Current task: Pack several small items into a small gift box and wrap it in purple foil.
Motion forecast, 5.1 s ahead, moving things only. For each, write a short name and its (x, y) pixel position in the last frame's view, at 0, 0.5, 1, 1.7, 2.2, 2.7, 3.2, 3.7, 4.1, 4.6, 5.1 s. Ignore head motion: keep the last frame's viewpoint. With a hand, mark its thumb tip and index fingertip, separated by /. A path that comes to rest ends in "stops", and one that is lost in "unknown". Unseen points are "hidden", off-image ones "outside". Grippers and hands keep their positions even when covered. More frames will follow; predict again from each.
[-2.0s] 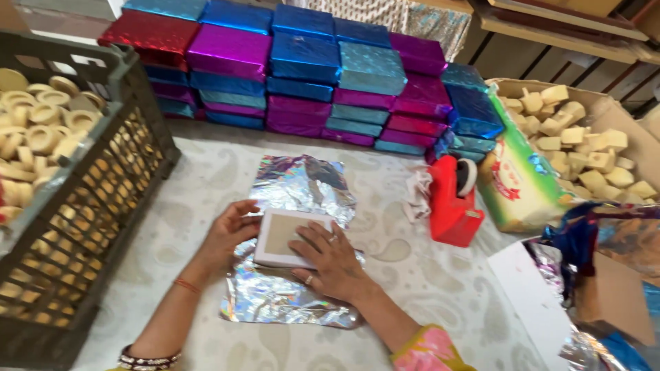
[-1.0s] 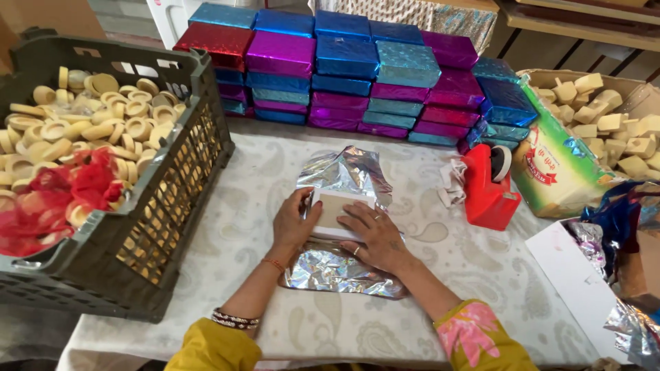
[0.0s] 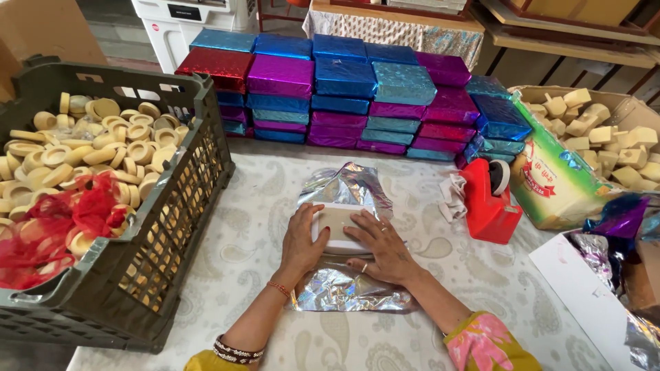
small white gift box with tan panel: (341, 229) (342, 229) (342, 230) (343, 230) (343, 229) (343, 226) (339, 228) (339, 230) (342, 228) (346, 234) (363, 217)
purple foil sheet with silver backing: (345, 239) (345, 239) (347, 240) (348, 239) (348, 238) (347, 246) (344, 241) (344, 248) (348, 256) (354, 242) (356, 224)
left hand: (326, 231)/(320, 207) (325, 231)/(317, 207) (327, 231)/(319, 207) (328, 234)/(322, 209) (337, 253)/(342, 224) (336, 258)/(343, 227) (364, 306)/(357, 288) (351, 314)/(347, 302) (345, 292)/(351, 288) (349, 262)/(350, 260) (357, 220)/(353, 217)
right hand: (348, 265)/(345, 229) (355, 261)/(351, 228) (354, 262)/(351, 228) (354, 259)/(351, 228) (356, 259)/(352, 228) (354, 255)/(352, 226) (355, 257)/(350, 227) (352, 257)/(350, 227) (361, 249)/(361, 220) (406, 219)/(391, 213) (375, 233)/(375, 221)

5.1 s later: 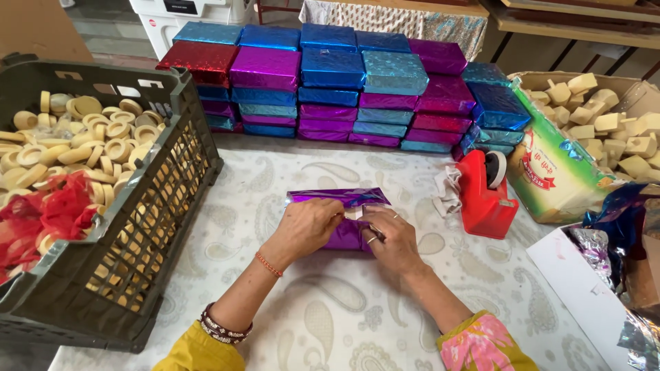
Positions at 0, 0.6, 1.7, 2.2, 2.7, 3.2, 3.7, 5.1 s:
left hand: (340, 218)/(337, 215) (315, 216)/(311, 211) (313, 217)/(307, 212) (314, 216)/(308, 210) (298, 203)/(303, 194) (304, 211)/(307, 199) (310, 210)/(307, 193) (326, 240)/(326, 222)
right hand: (362, 231)/(361, 219) (369, 220)/(371, 215) (389, 216)/(387, 215) (365, 223)/(366, 212) (351, 247)/(336, 227) (351, 247)/(337, 228) (349, 246)/(337, 228) (350, 248)/(342, 233)

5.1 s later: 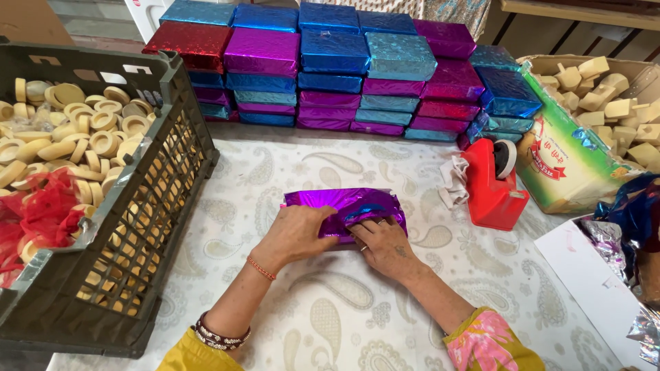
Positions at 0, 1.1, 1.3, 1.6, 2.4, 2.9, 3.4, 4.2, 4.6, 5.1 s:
small blue foil scrap: (362, 210) (362, 210) (362, 210) (367, 215) (359, 219) hidden hidden (408, 188) (429, 198) (429, 198)
left hand: (333, 233)/(332, 214) (328, 237)/(331, 228) (328, 237)/(330, 228) (329, 236)/(331, 225) (330, 235)/(331, 224) (330, 232)/(339, 219) stops
right hand: (357, 240)/(349, 225) (386, 219)/(377, 192) (386, 220)/(377, 204) (396, 215)/(388, 213) (369, 224)/(368, 212) (366, 231)/(362, 227) (369, 245)/(364, 241) (418, 194)/(419, 191) (450, 197)/(449, 175) (360, 230)/(366, 200)

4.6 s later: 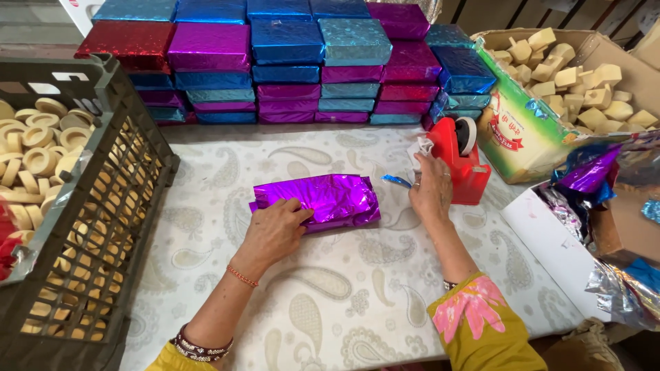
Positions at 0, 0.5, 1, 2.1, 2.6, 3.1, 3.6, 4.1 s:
left hand: (303, 230)/(310, 213) (301, 230)/(310, 214) (257, 184)/(261, 173) (256, 241)/(248, 237) (301, 234)/(302, 204) (304, 227)/(307, 207) stops
right hand: (419, 179)/(416, 157) (332, 222)/(334, 192) (331, 228)/(320, 206) (329, 229)/(320, 206) (332, 229)/(321, 207) (339, 218)/(332, 200) (362, 188)/(368, 164) (353, 193)/(359, 170)

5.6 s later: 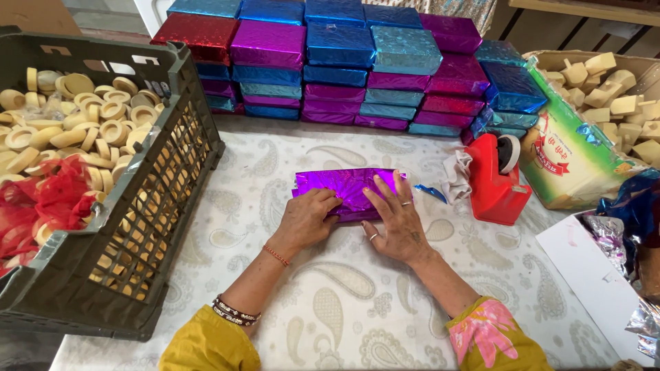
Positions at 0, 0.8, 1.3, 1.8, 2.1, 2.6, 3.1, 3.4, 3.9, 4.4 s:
right hand: (365, 224)/(366, 188) (366, 220)/(358, 201) (375, 218)/(364, 205) (374, 210)/(367, 195) (372, 211)/(367, 200) (373, 210)/(369, 197) (372, 214)/(366, 200) (372, 214)/(366, 201) (373, 210)/(370, 202) (385, 201)/(382, 188)

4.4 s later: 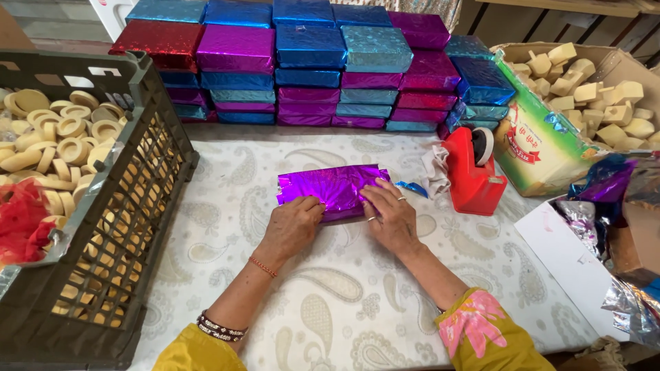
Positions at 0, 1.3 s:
right hand: (368, 203)/(364, 190) (401, 196)/(397, 187)

